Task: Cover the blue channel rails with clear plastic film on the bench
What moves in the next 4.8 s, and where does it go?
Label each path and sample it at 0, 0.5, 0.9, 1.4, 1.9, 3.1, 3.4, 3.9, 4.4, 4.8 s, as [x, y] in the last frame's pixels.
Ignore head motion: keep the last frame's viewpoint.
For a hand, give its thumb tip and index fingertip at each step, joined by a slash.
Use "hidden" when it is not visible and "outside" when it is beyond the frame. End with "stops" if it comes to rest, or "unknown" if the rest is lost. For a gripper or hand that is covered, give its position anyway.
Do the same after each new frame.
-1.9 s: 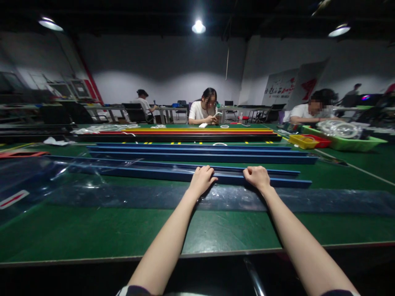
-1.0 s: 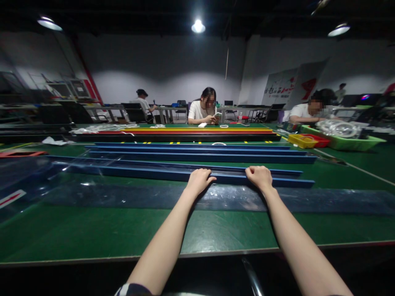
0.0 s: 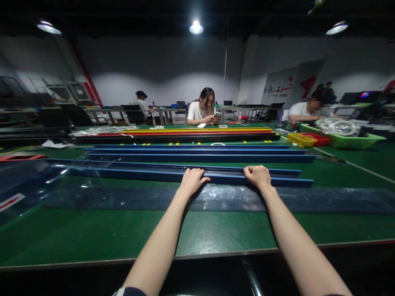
long blue channel rail: [183, 174] [194, 175] [194, 175] [194, 175] [194, 175] [197, 176] [204, 175] [219, 176] stops
right hand: [247, 168]/[248, 174] [257, 166]/[257, 173] [257, 166]/[257, 172] [257, 167]/[257, 173] [257, 167]/[257, 173] [222, 166]/[224, 172] [229, 166]/[230, 172] [246, 166]/[246, 172] [241, 167]/[244, 174] [222, 169]/[224, 174]

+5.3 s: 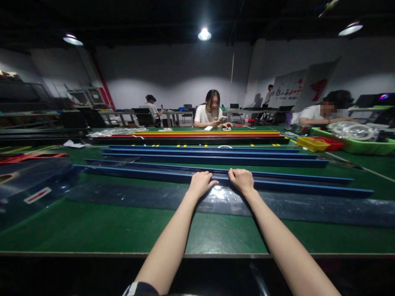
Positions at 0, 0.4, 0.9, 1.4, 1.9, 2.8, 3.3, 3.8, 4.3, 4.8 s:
long blue channel rail: [226, 178] [227, 178] [238, 179] stops
right hand: [231, 170]/[232, 176] [232, 169]/[233, 176] [250, 169]/[250, 176] [251, 169]/[251, 175] [251, 169]/[251, 175] [251, 169]/[251, 175] [251, 169]/[251, 175] [250, 169]/[250, 175] [246, 170]/[248, 177] [227, 171]/[230, 177]

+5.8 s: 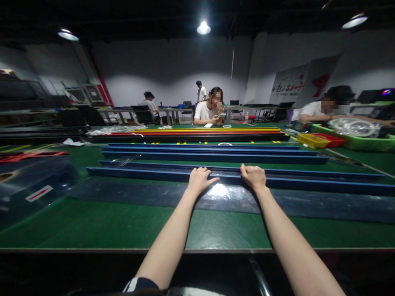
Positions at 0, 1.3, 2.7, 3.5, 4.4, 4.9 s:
long blue channel rail: [246, 177] [252, 177] [257, 178] stops
right hand: [243, 166]/[244, 173] [234, 166]/[236, 173] [243, 166]/[244, 172] [245, 166]/[245, 173] [238, 165]/[240, 172] [233, 166]/[234, 172]

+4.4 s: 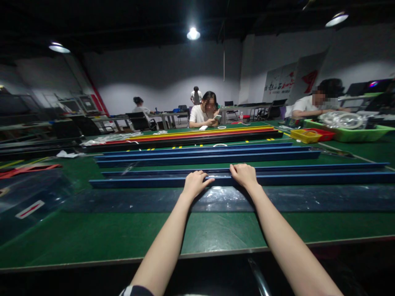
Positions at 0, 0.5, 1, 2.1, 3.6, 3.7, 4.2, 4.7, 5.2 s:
long blue channel rail: [252, 175] [254, 176] [255, 175] [263, 176] stops
right hand: [232, 166]/[235, 172] [227, 167]/[230, 173] [228, 167]/[230, 173] [242, 166]/[244, 173] [243, 166]/[245, 172] [243, 165]/[245, 172] [240, 166]/[243, 173] [227, 166]/[230, 172] [222, 168]/[225, 174]

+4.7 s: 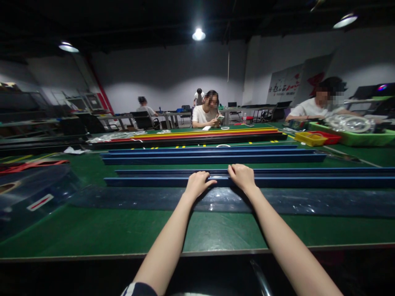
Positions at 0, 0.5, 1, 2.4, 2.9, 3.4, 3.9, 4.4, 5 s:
long blue channel rail: [268, 177] [270, 177] [270, 178] [277, 179] stops

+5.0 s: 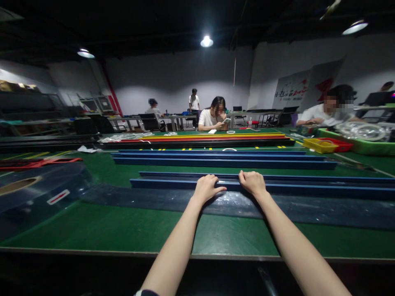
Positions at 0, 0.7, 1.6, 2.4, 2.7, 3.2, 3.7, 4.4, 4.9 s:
long blue channel rail: [287, 185] [298, 185] stops
right hand: [242, 172]/[244, 179] [251, 170]/[252, 177] [242, 172]/[244, 180] [236, 174]/[239, 181] stops

